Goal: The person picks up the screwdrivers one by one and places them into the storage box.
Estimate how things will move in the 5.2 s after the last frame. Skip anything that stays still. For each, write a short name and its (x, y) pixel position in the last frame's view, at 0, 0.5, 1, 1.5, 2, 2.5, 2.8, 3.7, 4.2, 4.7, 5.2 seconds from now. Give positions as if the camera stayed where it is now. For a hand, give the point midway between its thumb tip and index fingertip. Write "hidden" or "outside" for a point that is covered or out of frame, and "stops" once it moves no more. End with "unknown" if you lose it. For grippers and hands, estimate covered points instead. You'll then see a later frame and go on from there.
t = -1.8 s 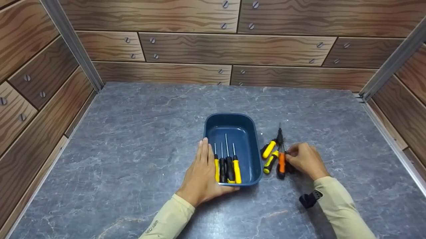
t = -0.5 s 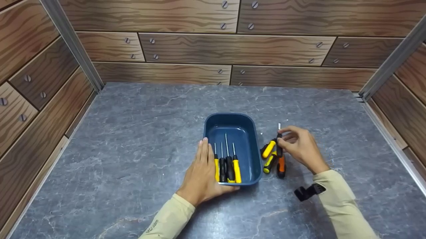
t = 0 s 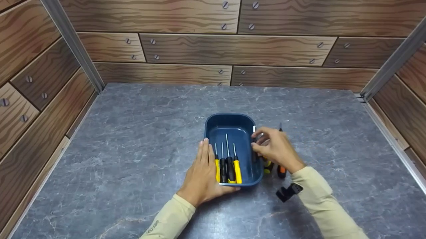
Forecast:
black screwdriver: (254, 147) (243, 166) (244, 172) (244, 173) (244, 173) (243, 170) stops
orange and black screwdriver: (282, 169) (282, 169) (282, 169) (282, 169) (282, 169) (282, 169) (282, 169) (287, 166) (290, 170) (291, 163) (271, 152)
right hand: (257, 145) (246, 152) (248, 159) (248, 161) (248, 157) (268, 132) (285, 136) (288, 159) (292, 163) (293, 157) (272, 146)

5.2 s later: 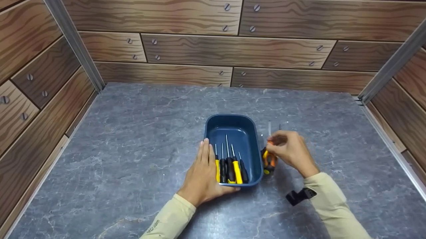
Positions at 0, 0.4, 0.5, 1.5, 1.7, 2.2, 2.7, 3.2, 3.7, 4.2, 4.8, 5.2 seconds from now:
orange and black screwdriver: (272, 152) (249, 155) (246, 158) hidden hidden hidden hidden (250, 168) stops
yellow and black patterned screwdriver: (268, 169) (268, 169) (268, 169) (268, 169) (268, 169) (268, 169) (268, 169) (268, 169) (272, 165) (278, 168) (286, 172) (286, 162)
right hand: (272, 147) (250, 150) (248, 152) (248, 158) (247, 160) (247, 161) (250, 154) (276, 133) (279, 154) (283, 160) (289, 164) (288, 154)

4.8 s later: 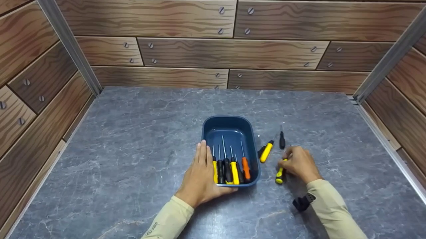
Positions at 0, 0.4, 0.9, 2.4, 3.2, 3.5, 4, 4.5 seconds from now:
yellow and black patterned screwdriver: (282, 171) (282, 162) (244, 155) (217, 169) stops
right hand: (286, 164) (285, 154) (248, 146) (221, 160) (235, 146) (259, 136) (284, 134) (287, 141)

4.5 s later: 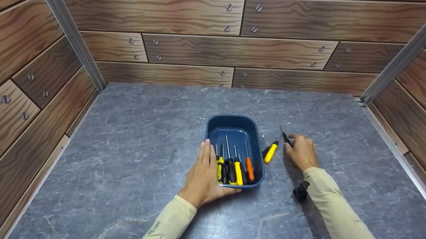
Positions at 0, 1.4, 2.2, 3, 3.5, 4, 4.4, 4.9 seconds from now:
small black screwdriver: (286, 139) (272, 143) (230, 162) (227, 169) stops
right hand: (292, 142) (273, 147) (233, 165) (229, 170) (229, 169) (240, 153) (269, 133) (278, 145)

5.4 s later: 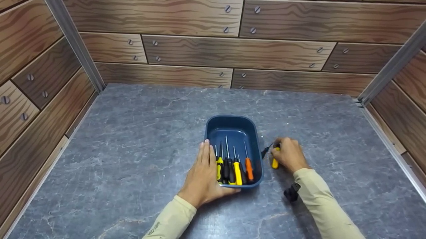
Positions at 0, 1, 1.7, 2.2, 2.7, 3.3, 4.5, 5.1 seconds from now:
yellow screwdriver with black collar: (276, 157) (265, 149) (240, 163) (236, 169) stops
right hand: (279, 150) (267, 141) (241, 154) (237, 160) (237, 160) (238, 157) (268, 148) (269, 154)

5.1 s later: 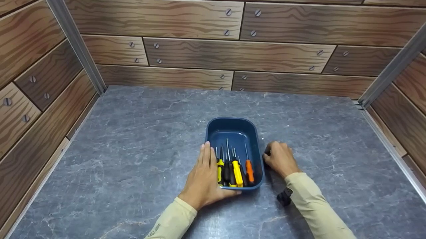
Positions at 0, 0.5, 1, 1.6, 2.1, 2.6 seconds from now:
small dark screwdriver: (268, 151) (270, 158) (262, 149) (243, 164) (244, 174) hidden
right hand: (270, 157) (272, 157) (264, 145) (246, 160) (248, 165) (247, 166)

